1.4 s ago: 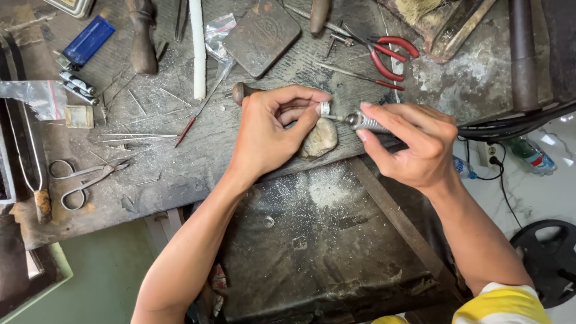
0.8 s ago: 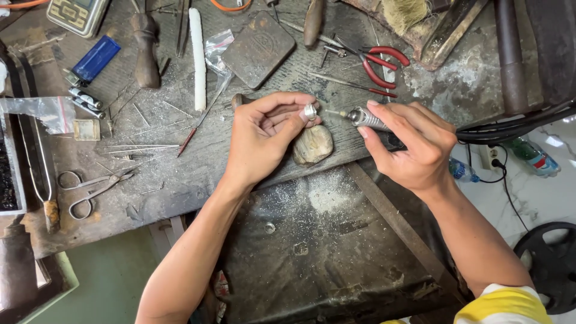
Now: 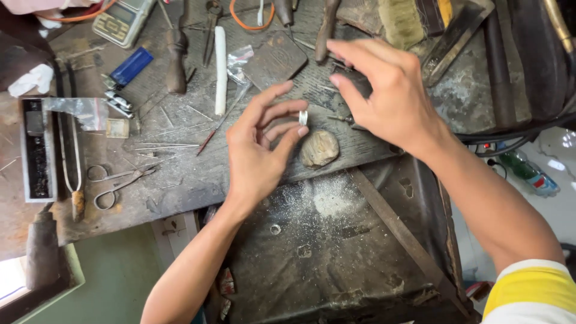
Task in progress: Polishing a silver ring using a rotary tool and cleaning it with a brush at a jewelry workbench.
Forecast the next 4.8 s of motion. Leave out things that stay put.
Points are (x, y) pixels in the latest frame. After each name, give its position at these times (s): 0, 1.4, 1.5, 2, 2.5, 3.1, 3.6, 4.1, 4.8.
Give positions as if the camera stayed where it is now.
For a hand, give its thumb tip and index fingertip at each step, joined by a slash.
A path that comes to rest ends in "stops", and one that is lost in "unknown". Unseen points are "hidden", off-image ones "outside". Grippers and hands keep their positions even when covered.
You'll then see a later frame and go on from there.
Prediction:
wide silver ring: (303, 117) (309, 169) (309, 166) (300, 163) (301, 162) (302, 157) (305, 157) (315, 162) (309, 160)
wide bristle brush with yellow handle: (419, 16) (427, 47) (427, 49) (345, 164) (407, 148) (378, 154) (424, 168) (414, 169) (388, 143)
left hand: (306, 130)/(290, 86) (318, 171)/(292, 143) (319, 170)/(293, 142) (302, 166)/(298, 154) (306, 173)/(303, 151) (298, 164)/(303, 145) (307, 170)/(304, 151) (313, 171)/(314, 154) (315, 173)/(310, 160)

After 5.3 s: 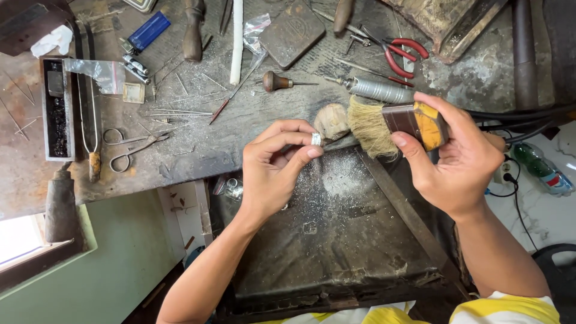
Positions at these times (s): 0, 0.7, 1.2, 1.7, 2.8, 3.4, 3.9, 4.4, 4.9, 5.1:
wide silver ring: (316, 140) (323, 144) (317, 146) hidden hidden (310, 145) (301, 141) (293, 138) (298, 145) (300, 148)
wide bristle brush with yellow handle: (394, 126) (439, 134) (383, 124) (333, 147) (345, 150) (346, 131) (323, 139) (380, 125) (330, 153) (376, 143)
left hand: (320, 149)/(318, 144) (326, 156)/(324, 149) (318, 154)/(321, 134) (311, 157)/(320, 143) (313, 156)/(308, 141) (315, 155)/(317, 136) (298, 144)/(302, 133) (297, 150)/(295, 133) (306, 159)/(291, 140) (315, 159)/(305, 145)
right hand: (396, 130)/(423, 100) (424, 148)/(472, 115) (400, 129)/(415, 114) (359, 153)/(348, 148) (354, 157)/(366, 136) (358, 135)/(361, 122) (344, 146)/(344, 128) (389, 134)/(420, 108) (355, 165)/(365, 146) (381, 157)/(401, 141)

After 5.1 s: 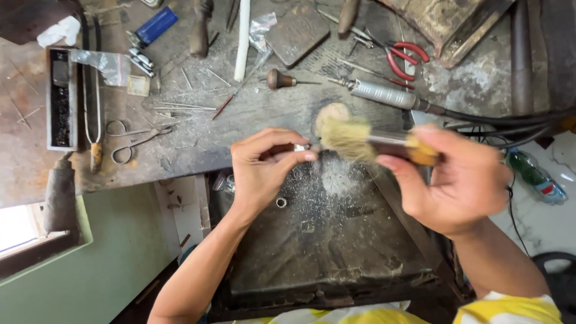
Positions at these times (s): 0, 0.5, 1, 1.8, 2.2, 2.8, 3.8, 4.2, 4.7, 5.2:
wide silver ring: (301, 147) hidden hidden (328, 143) (336, 153) (336, 158) (348, 166) (345, 172) (352, 165) (350, 150)
wide bristle brush with yellow handle: (376, 142) (332, 144) (326, 142) (427, 72) stops
left hand: (317, 158)/(307, 144) (319, 152)/(308, 133) (312, 148)/(297, 125) (330, 149)/(327, 137) (331, 157)/(329, 130) (326, 160)/(333, 139) (343, 174)/(347, 157) (342, 178)/(342, 170) (293, 143)/(297, 101) (305, 134)/(302, 129)
right hand: (380, 158)/(400, 142) (356, 140)/(346, 137) (352, 139)/(351, 128) (383, 138)/(362, 96) (419, 111)/(337, 93) (426, 113)/(329, 97) (441, 163)/(343, 118) (328, 266)/(277, 211) (296, 213)/(284, 162) (303, 176)/(298, 130)

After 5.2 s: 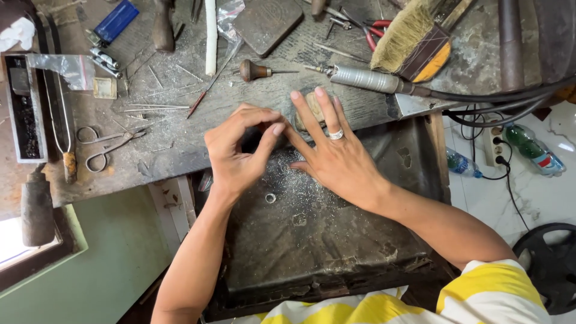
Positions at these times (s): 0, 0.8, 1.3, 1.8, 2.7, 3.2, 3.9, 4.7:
wide silver ring: (336, 135) (336, 149) (338, 147) (329, 172) (317, 201) (323, 220) (330, 246) (297, 192)
left hand: (282, 122)/(278, 118) (267, 125)/(267, 134) (290, 133)/(272, 135) (318, 173)/(332, 143) (306, 210)/(326, 201) (313, 227)/(334, 217) (327, 254)/(334, 241) (299, 195)/(293, 177)
right hand: (289, 165)/(278, 118) (308, 183)/(278, 139) (311, 182)/(283, 142) (315, 214)/(286, 178) (403, 295)/(298, 271) (432, 281)/(337, 290) (447, 316)/outside (300, 194)/(297, 185)

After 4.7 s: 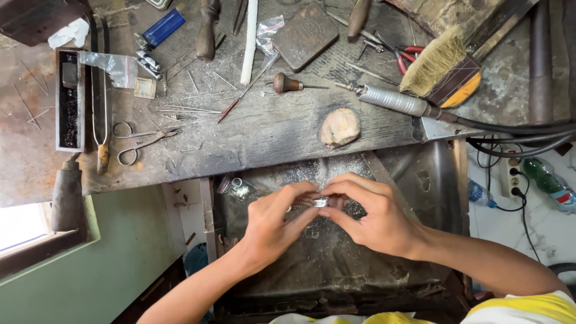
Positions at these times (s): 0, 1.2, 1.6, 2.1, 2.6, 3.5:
wide silver ring: (320, 202) (348, 164) (354, 161) (358, 159) (360, 158) (343, 109)
small clear bag of rings: (237, 187) (264, 192) (265, 188) (259, 187) (258, 185) hidden
left hand: (320, 206)/(318, 187) (257, 196)/(256, 183) (259, 189)/(262, 189) (259, 184)/(250, 193) (258, 184)/(257, 187) (348, 122)/(342, 114)
right hand: (323, 205)/(321, 196) (345, 172)/(352, 160) (351, 171)/(357, 154) (359, 165)/(361, 153) (359, 165)/(365, 151) (364, 115)/(368, 99)

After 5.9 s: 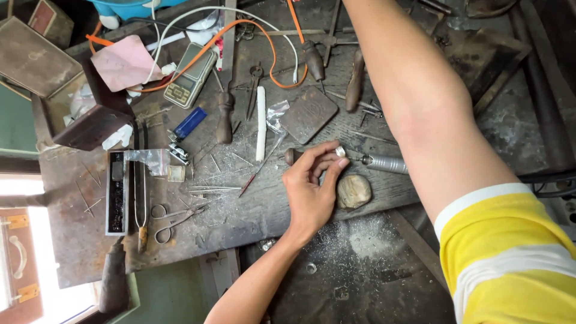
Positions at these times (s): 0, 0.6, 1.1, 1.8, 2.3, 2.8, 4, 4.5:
wide silver ring: (340, 151) (342, 153) (343, 155) (342, 154) (344, 155) (345, 160) (352, 165) (353, 167)
rotary tool handpiece: (389, 164) (389, 164) (389, 164) (389, 164) (389, 164) (389, 164) (423, 193) (416, 190)
left hand: (344, 159)/(336, 140) (346, 161)/(339, 143) (346, 162)/(341, 144) (347, 162)/(341, 144) (348, 164)/(342, 147) (349, 168)/(344, 151) (353, 172)/(352, 152) (353, 172)/(355, 154)
right hand: (397, 13)/(400, 14) (407, 45)/(411, 48) (409, 50)/(415, 54) (394, 64)/(402, 70) unknown

